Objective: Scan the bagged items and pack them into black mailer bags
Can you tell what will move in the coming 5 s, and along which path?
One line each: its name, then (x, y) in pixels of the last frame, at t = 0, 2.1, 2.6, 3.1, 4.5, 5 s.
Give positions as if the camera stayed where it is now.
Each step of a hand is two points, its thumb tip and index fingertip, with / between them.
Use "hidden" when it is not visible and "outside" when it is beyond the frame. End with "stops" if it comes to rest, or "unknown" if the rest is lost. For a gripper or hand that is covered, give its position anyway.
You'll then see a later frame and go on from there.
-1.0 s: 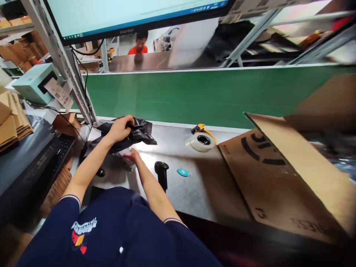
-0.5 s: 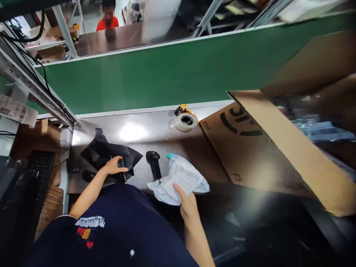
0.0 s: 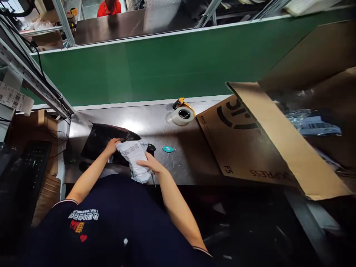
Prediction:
black mailer bag: (107, 142) (126, 131) (125, 134) (125, 139) (126, 141) (124, 142)
black barcode scanner: (151, 152) (151, 152) (151, 152) (161, 149) (164, 151) (164, 151)
left hand: (118, 142)/(122, 140) (104, 152)/(106, 142) (103, 155)/(103, 156) (107, 157)/(105, 159) (106, 167)/(106, 168) (100, 175)/(100, 173)

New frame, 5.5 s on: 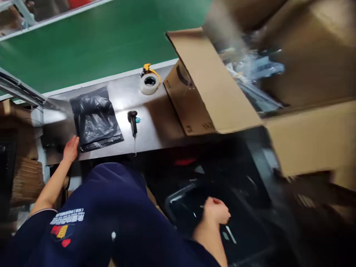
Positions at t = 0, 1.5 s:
left hand: (74, 147)/(77, 138) (79, 130)/(80, 134)
right hand: (202, 187)/(203, 193) (117, 122)/(117, 127)

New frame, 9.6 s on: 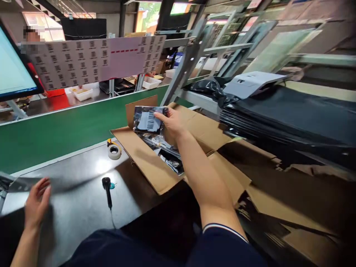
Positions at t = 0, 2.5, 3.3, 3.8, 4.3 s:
small box with barcode: hidden (155, 141) (68, 188) (44, 206) (34, 207)
right hand: (153, 113)/(156, 112) (155, 143)/(152, 138) (70, 186)/(67, 178) (44, 210)/(53, 197) (32, 214)/(47, 203)

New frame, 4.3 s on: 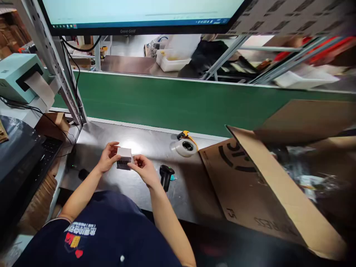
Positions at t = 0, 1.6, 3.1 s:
left hand: (121, 156)/(118, 145) (123, 156)/(120, 153) (118, 158)/(115, 160)

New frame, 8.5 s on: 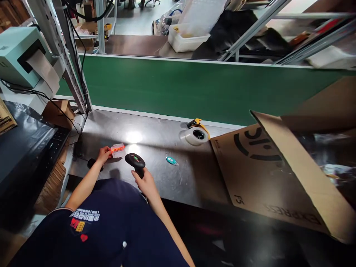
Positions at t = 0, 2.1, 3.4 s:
black barcode scanner: (136, 163) (134, 166) (127, 167)
right hand: (132, 168)/(134, 166) (131, 172)/(132, 168) (126, 174)/(129, 172)

